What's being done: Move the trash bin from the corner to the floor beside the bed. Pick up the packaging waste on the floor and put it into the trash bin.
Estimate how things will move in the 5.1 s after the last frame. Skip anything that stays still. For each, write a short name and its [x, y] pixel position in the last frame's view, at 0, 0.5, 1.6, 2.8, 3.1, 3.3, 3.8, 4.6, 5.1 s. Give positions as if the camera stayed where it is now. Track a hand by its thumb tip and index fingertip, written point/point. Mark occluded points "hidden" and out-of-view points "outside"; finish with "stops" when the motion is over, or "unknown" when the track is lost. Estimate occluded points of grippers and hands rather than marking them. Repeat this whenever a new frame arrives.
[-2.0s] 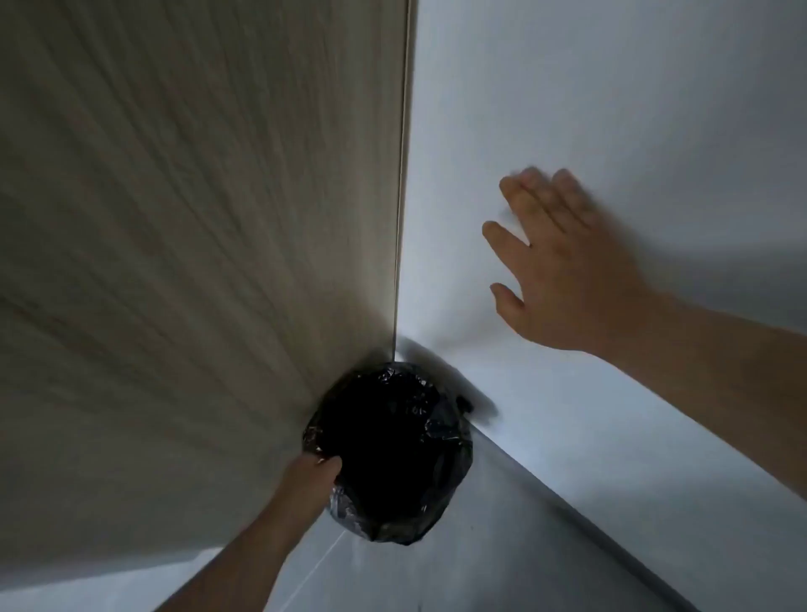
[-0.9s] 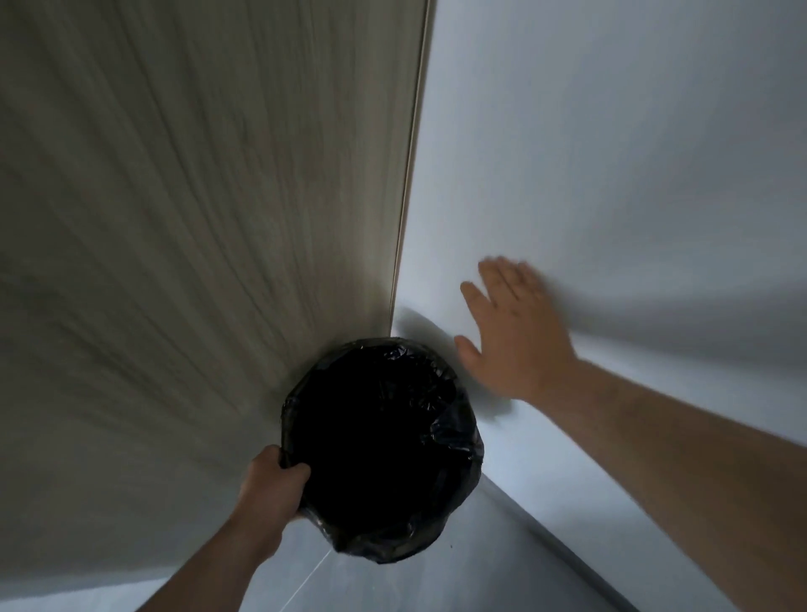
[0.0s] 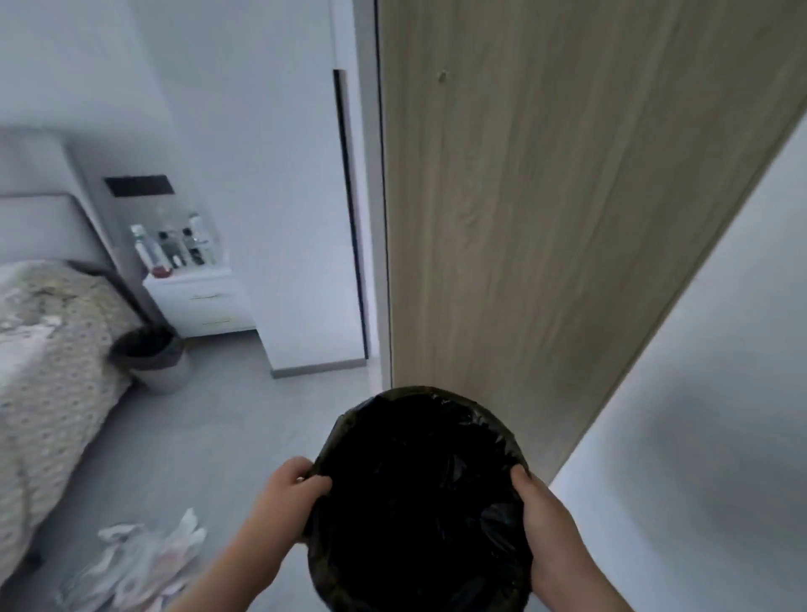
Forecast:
dark trash bin with black liner: [419, 505] [53, 537] outside [152, 470] [173, 488] [202, 512] [259, 561] [268, 553] [268, 553]
left hand: [327, 488]/[323, 491] outside outside [59, 475]/[61, 472] [90, 492]/[91, 491] [122, 516]/[125, 514] [200, 550]/[197, 553] [96, 554]/[101, 558] outside
right hand: [510, 461]/[490, 463] [86, 429]/[69, 442] outside [162, 447]/[160, 448] [187, 472]/[183, 473] [216, 497]/[216, 495] [278, 549]/[270, 547] [180, 536]/[185, 521] [133, 603]/[143, 599]

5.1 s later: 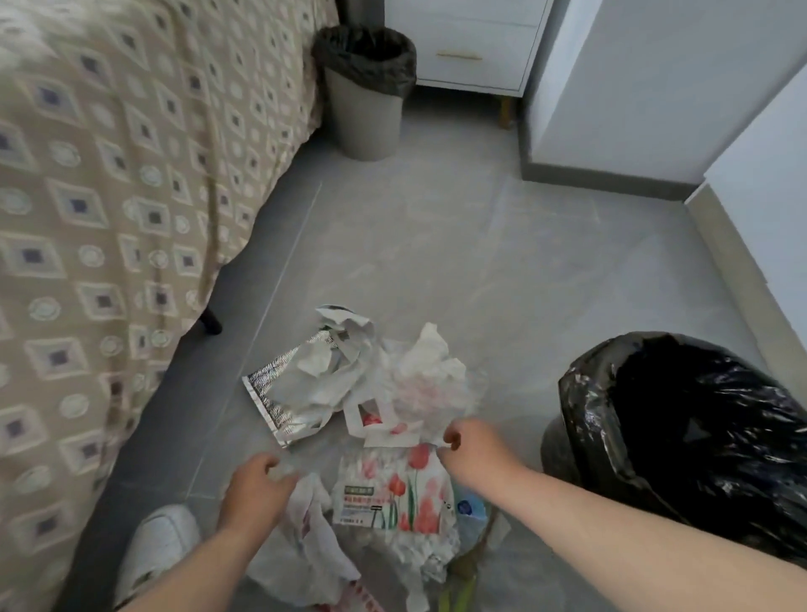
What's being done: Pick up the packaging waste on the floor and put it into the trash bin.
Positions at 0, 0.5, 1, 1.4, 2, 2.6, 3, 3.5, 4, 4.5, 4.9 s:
clear crinkled plastic wrapper: [435, 385] [427, 371] [447, 323] [447, 332] [458, 297] [763, 232] outside [679, 421] [654, 431] [667, 444] [667, 444]
clear flat plastic bag: hidden hidden [351, 356] [356, 356] [370, 349] [498, 319] [748, 439] [657, 452] stops
tulip-print package with red header: [393, 477] [393, 477] [393, 477] [393, 477] [393, 477] [393, 477] [393, 477] [393, 477] [393, 477] [393, 477] [397, 456]
left hand: [297, 477]/[282, 468] [306, 418]/[281, 424] [290, 409]/[296, 408] [342, 364]/[327, 352] [305, 364]/[310, 355] [398, 298]/[409, 286] [698, 390]/[706, 395] [697, 476]/[645, 369] [642, 468]/[623, 375] [376, 456]/[371, 400] [352, 433]/[370, 446]
right hand: [437, 446]/[444, 444] [432, 391]/[433, 392] [462, 353]/[461, 362] [459, 360]/[456, 365] [474, 339]/[475, 349] outside outside [659, 451]/[649, 438] [653, 457]/[653, 465] [477, 424]/[476, 436] [428, 412]/[444, 418]

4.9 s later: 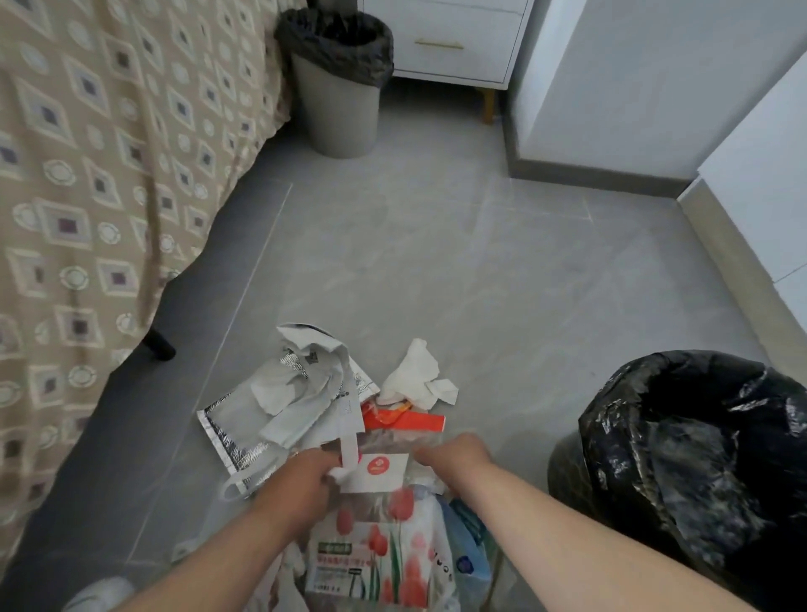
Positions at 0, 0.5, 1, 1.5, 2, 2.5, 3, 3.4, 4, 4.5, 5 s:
crumpled white bag with loop handles: [318, 391] [320, 398] [319, 408] [320, 345] [693, 264] outside [728, 456] [666, 476] stops
tulip-print package with red header: [382, 507] [422, 502] [428, 499] [458, 441] outside outside outside outside [665, 468] [737, 486] [737, 486]
left hand: [327, 481]/[349, 497] [330, 452]/[327, 424] [297, 466]/[295, 468] [298, 404]/[307, 412] [698, 385]/[703, 415] outside [717, 508]/[705, 500] [728, 509]/[676, 400] [705, 521]/[666, 389] [706, 516]/[664, 387] [448, 415]/[435, 420]
right hand: [417, 450]/[437, 457] [463, 450]/[443, 448] [475, 449]/[450, 448] [500, 386]/[494, 382] outside outside outside outside [680, 525]/[665, 462] [804, 466]/outside outside

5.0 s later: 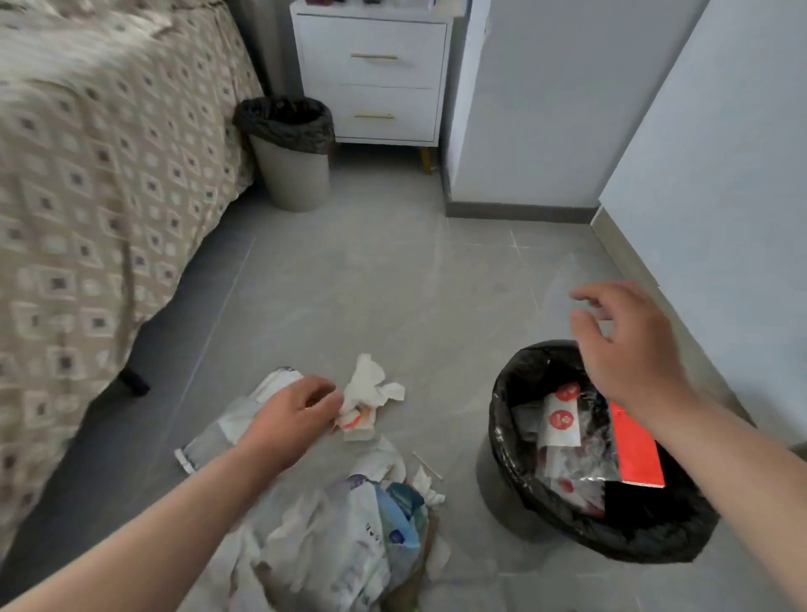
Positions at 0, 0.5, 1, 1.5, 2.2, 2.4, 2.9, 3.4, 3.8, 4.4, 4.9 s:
white plastic bag with red print: [233, 574] [232, 609] [247, 598] [257, 526] [412, 370] [528, 371] [569, 454] [597, 471] [579, 475] stops
white printed mailer bag: [353, 543] [340, 557] [344, 537] [363, 489] [644, 376] [767, 351] outside [735, 376] [613, 417] [552, 434] [543, 405]
left hand: [344, 395]/[341, 404] [207, 554]/[176, 555] [223, 554]/[218, 540] [214, 497]/[215, 487] [358, 336]/[365, 329] [494, 333]/[497, 325] [635, 477]/[603, 444] [630, 421]/[604, 374] [541, 475]/[514, 364] [489, 404]/[456, 362] [306, 526]/[289, 511]
right hand: [581, 311]/[568, 296] [353, 510]/[375, 491] [360, 486]/[362, 482] [379, 435]/[377, 429] [670, 302]/[659, 292] outside/[791, 290] outside [789, 341]/[788, 327] [619, 416]/[641, 374] [550, 403]/[566, 391] [383, 471]/[387, 477]

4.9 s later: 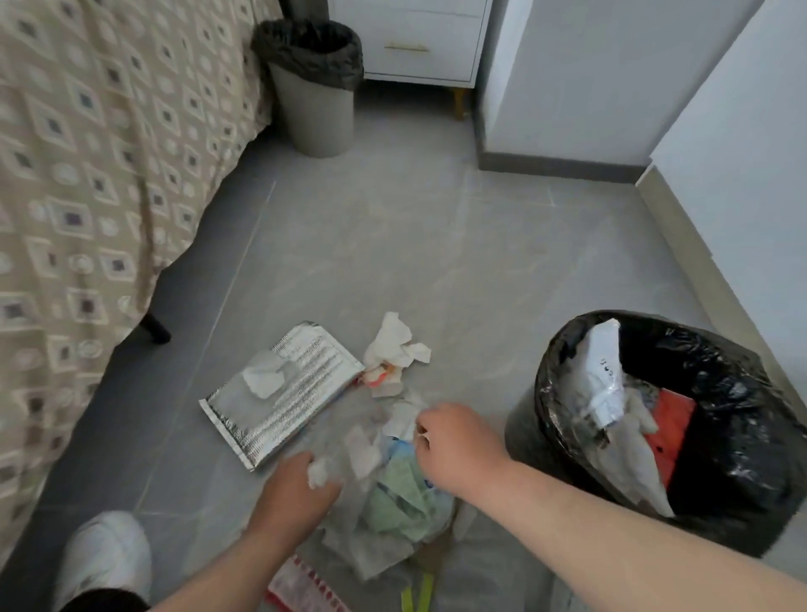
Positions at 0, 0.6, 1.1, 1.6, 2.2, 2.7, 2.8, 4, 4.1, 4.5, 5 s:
transparent glossy plastic sleeve: [353, 448] [364, 451] [357, 438] [397, 319] [729, 320] [637, 395] [638, 394] [594, 423] stops
blue and green tissue wrapper: [406, 495] [398, 498] [412, 482] [497, 384] outside outside [756, 374] [651, 438] stops
white pouch with teal label: [427, 480] [427, 480] [427, 480] [427, 480] [427, 480] [427, 480] [427, 480] [427, 480] [415, 490] [417, 495] [430, 477]
left hand: [340, 481]/[321, 465] [360, 464]/[367, 456] [348, 437]/[336, 441] [358, 336]/[344, 350] [715, 381]/[706, 400] [713, 488]/[677, 476] [723, 473]/[680, 460] [378, 500]/[342, 451] [376, 508]/[342, 458] [374, 490]/[345, 451] [330, 461]/[335, 476]
right hand: [423, 434]/[426, 440] [392, 503]/[413, 458] [421, 461]/[426, 451] [510, 368]/[522, 359] outside outside outside [434, 449]/[436, 456] [433, 460]/[437, 451] [433, 475]/[430, 472] [449, 454]/[443, 450]

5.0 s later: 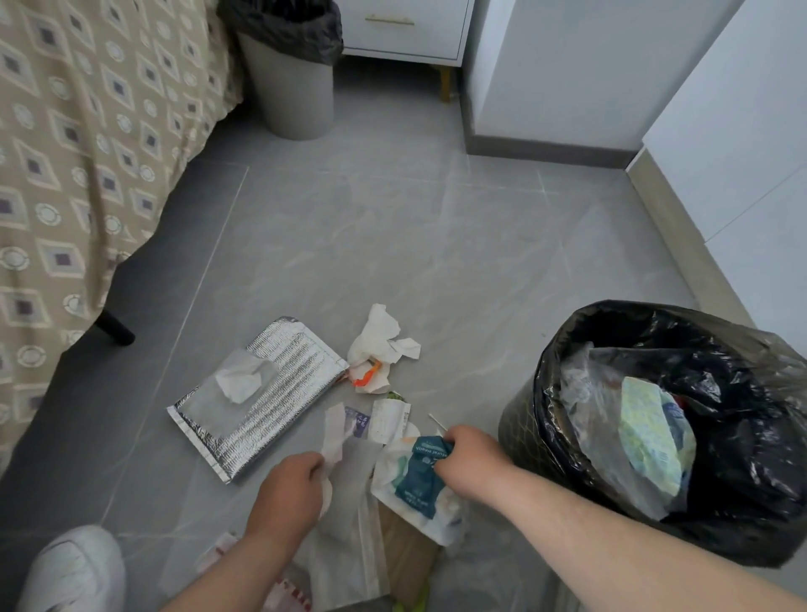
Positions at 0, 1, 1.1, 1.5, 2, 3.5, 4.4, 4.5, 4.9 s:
frosted plastic bag with white and red strip: [345, 511] outside outside [693, 459] [621, 418] [621, 418] [621, 418] [621, 418] hidden
white pouch with teal label: [422, 485] outside outside [802, 389] [693, 424] [693, 447] [693, 447] [693, 447] hidden
translucent white zip bag: hidden hidden hidden hidden hidden [323, 530] [301, 487] [289, 454] [363, 375]
brown cardboard piece: [407, 555] [407, 555] [407, 555] [407, 555] [407, 555] [395, 523] [408, 504] [421, 496] outside
left hand: [314, 472]/[319, 488] [753, 244]/outside [748, 279]/outside [633, 449]/[623, 445] [625, 461]/[616, 397] [308, 515]/[288, 495] [264, 470]/[268, 457] [252, 447]/[255, 434] [309, 376]/[316, 361]
right hand: [443, 460]/[436, 455] outside outside outside [636, 466]/[631, 420] [417, 498]/[426, 485] [432, 480]/[423, 452] [441, 466]/[440, 442] [674, 479]/[669, 443]

